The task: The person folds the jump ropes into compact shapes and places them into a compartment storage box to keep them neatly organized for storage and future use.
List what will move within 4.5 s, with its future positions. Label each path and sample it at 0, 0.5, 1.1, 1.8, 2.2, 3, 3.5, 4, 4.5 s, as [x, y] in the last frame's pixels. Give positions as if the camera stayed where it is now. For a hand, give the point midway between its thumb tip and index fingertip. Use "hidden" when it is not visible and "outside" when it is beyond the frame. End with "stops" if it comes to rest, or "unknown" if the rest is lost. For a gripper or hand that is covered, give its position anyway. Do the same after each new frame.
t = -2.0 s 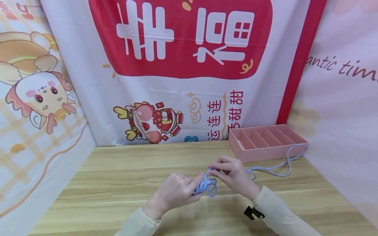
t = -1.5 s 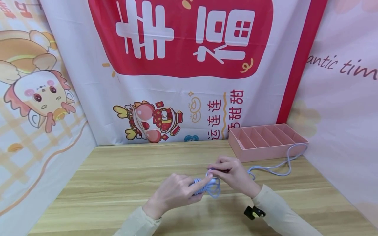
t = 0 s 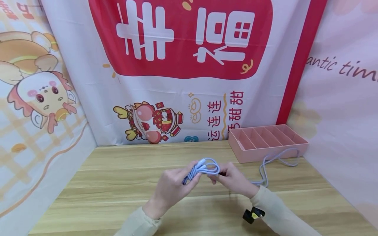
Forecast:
right hand: [206, 177] [201, 177] [199, 181] [201, 181] [199, 181] [195, 182] stops

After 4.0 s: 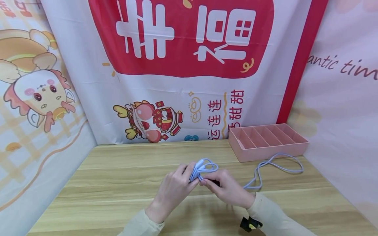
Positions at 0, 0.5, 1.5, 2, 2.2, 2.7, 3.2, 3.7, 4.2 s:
light blue jump rope: [198, 170] [199, 170] [198, 171] [198, 173] [198, 173] [199, 178] [199, 182] [199, 186] [200, 187]
left hand: [194, 171] [194, 171] [192, 171] [193, 172] [193, 172] [194, 178] [194, 182] [196, 186] [195, 187]
right hand: [196, 182] [196, 182] [198, 185] [200, 186] [200, 186] [204, 186] [203, 185] [200, 188] [202, 186]

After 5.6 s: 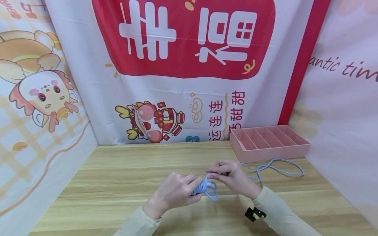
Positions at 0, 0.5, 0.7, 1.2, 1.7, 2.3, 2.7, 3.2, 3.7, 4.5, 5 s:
light blue jump rope: [204, 187] [206, 187] [205, 184] [200, 174] [199, 171] [198, 171] [200, 173] [200, 174] [196, 172] [191, 169] [188, 166]
left hand: [199, 187] [207, 187] [206, 183] [201, 172] [199, 168] [198, 172] [201, 176] [197, 175] [194, 174] [189, 171] [186, 168]
right hand: [205, 174] [206, 174] [206, 172] [205, 176] [202, 184] stops

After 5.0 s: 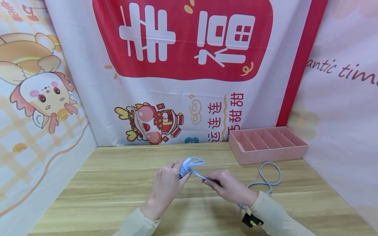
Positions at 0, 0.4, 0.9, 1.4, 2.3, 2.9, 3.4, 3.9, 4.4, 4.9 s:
light blue jump rope: [187, 167] [185, 166] [195, 177] [200, 187] [204, 186] [205, 189] [202, 184] [199, 176] [192, 169] [190, 168]
left hand: [185, 169] [183, 167] [191, 177] [196, 186] [200, 185] [203, 186] [201, 183] [199, 175] [194, 166] [192, 165]
right hand: [201, 183] [200, 182] [200, 180] [201, 179] [202, 173] [203, 173] [204, 172] [206, 176] [199, 177] [198, 181]

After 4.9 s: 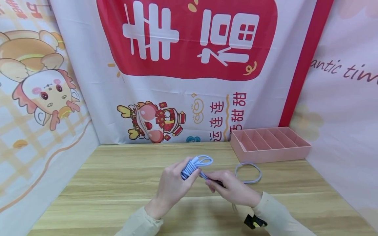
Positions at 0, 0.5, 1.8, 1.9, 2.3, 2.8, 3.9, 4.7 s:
light blue jump rope: [192, 167] [187, 164] [196, 175] [196, 175] [198, 179] [203, 186] [210, 192] [206, 181]
left hand: [195, 165] [190, 162] [195, 174] [196, 175] [196, 179] [199, 186] [212, 189] [207, 180]
right hand: [200, 181] [204, 181] [204, 182] [204, 183] [204, 184] [205, 185] [210, 175] [207, 171]

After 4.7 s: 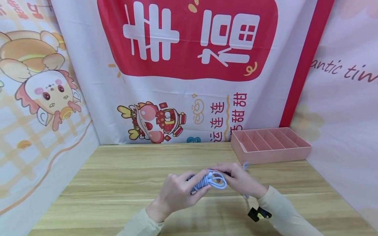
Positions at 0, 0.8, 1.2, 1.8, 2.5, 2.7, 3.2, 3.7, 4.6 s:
light blue jump rope: [206, 181] [195, 170] [192, 171] [200, 176] [201, 177] [201, 178] [203, 185] [203, 187] [205, 189]
left hand: [207, 180] [195, 166] [193, 167] [197, 174] [199, 176] [198, 176] [203, 185] [202, 186] [208, 186]
right hand: [207, 171] [204, 182] [204, 186] [204, 185] [202, 188] [202, 188] [206, 188] [208, 185] [209, 176]

